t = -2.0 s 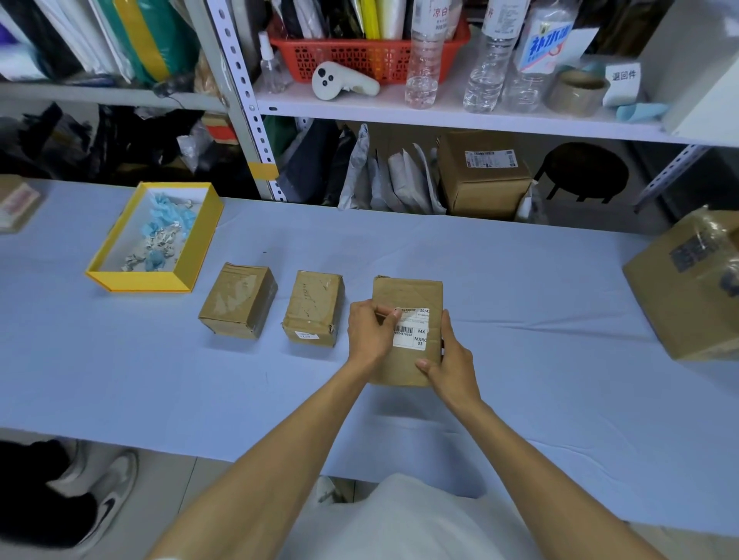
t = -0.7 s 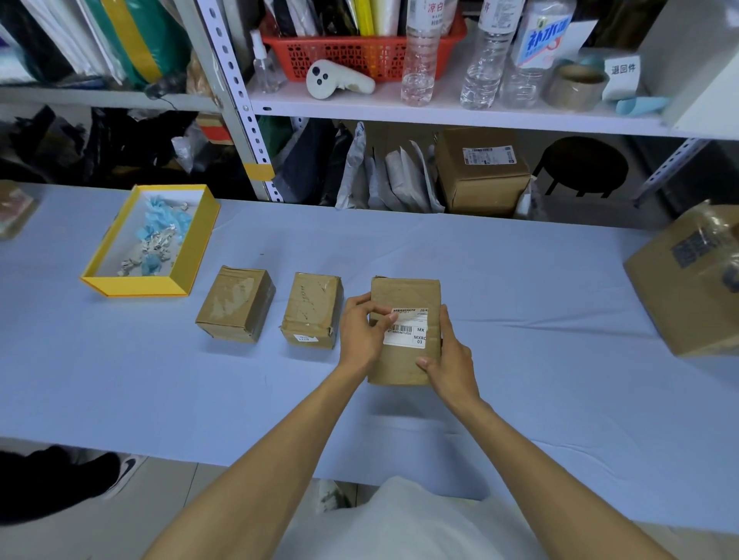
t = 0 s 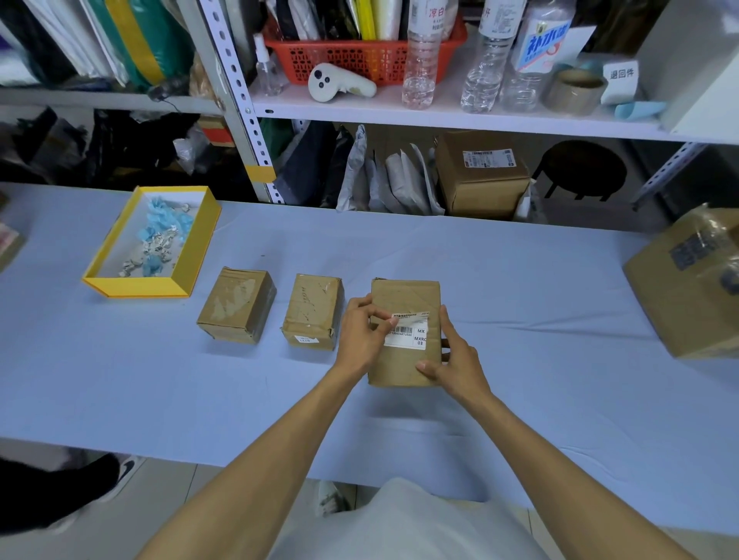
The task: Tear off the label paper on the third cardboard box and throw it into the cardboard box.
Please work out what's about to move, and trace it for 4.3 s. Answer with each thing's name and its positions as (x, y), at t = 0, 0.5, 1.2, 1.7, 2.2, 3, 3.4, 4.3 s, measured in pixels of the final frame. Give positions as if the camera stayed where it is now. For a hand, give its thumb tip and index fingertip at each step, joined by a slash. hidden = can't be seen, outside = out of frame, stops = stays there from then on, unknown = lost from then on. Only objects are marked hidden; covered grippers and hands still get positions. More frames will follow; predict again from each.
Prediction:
white barcode label paper: (406, 331) (407, 332) (410, 332) (410, 334) (409, 334) (356, 263) (360, 280) (360, 285)
left hand: (393, 316)/(390, 318) (395, 317)/(391, 318) (400, 317)/(397, 322) (401, 319)/(399, 321) (401, 322)/(400, 325) (382, 335)/(358, 276) (379, 345)/(355, 290) (381, 342)/(357, 293)
right hand: (418, 367)/(444, 304) (420, 389)/(440, 309) (421, 388)/(443, 307) (421, 390)/(443, 308) (420, 385)/(443, 307) (413, 383)/(452, 306) (403, 361)/(441, 281) (431, 308)/(433, 281)

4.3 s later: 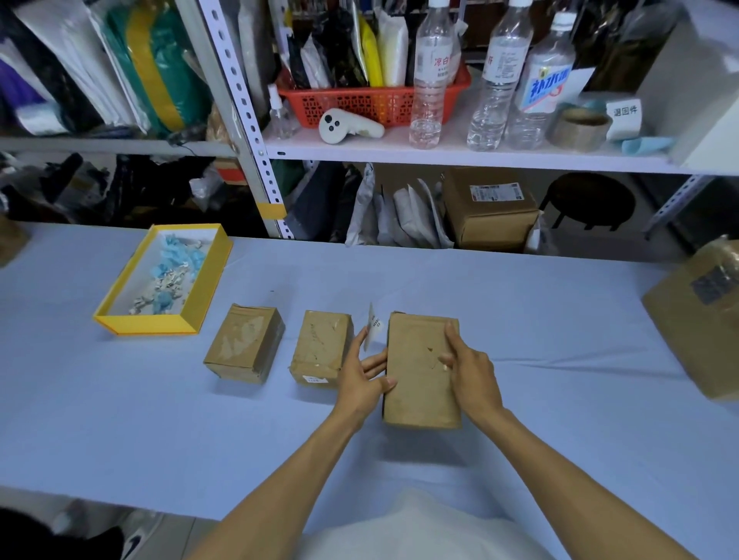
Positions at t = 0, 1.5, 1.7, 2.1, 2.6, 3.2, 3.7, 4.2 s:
white barcode label paper: (371, 323) (362, 304) (358, 303) (366, 304) (396, 334) (413, 347) (420, 340) (411, 349)
left hand: (393, 384)/(368, 331) (395, 369)/(362, 314) (392, 367)/(360, 313) (390, 357)/(366, 309) (384, 329)/(383, 335) (404, 350)/(403, 346) (416, 350)/(393, 326) (409, 352)/(406, 342)
right hand: (445, 347)/(446, 319) (421, 361)/(449, 315) (417, 358)/(445, 316) (417, 356)/(445, 317) (401, 338)/(399, 330) (423, 354)/(422, 341) (424, 346)/(420, 331) (407, 350)/(404, 351)

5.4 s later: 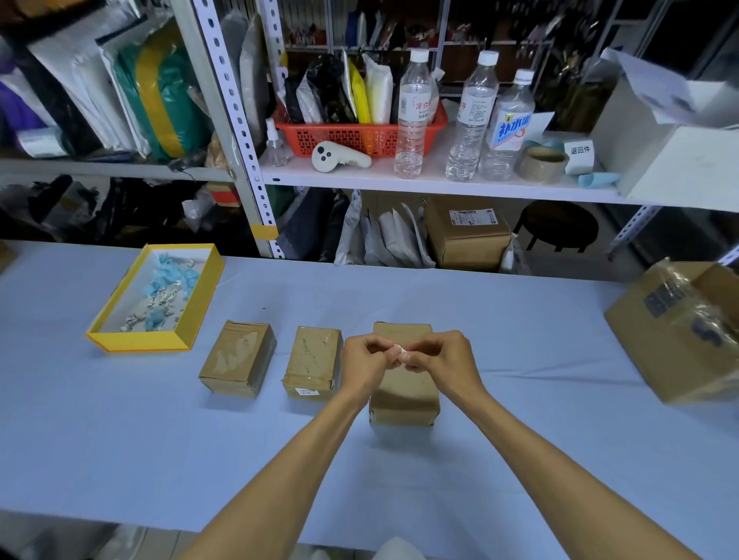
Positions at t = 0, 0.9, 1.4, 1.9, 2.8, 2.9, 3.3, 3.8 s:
white barcode label paper: (401, 353) (424, 348) (456, 333) (502, 353) outside outside outside outside
left hand: (398, 351)/(399, 352) (426, 344)/(429, 348) (435, 328)/(452, 318) (467, 325)/(473, 310) (689, 404)/(683, 394) (680, 392)/(677, 383) (680, 338)/(685, 338) (732, 329)/(717, 330)
right hand: (404, 355)/(400, 351) (426, 346)/(421, 350) (456, 329)/(455, 332) (498, 352)/(499, 353) outside outside outside outside

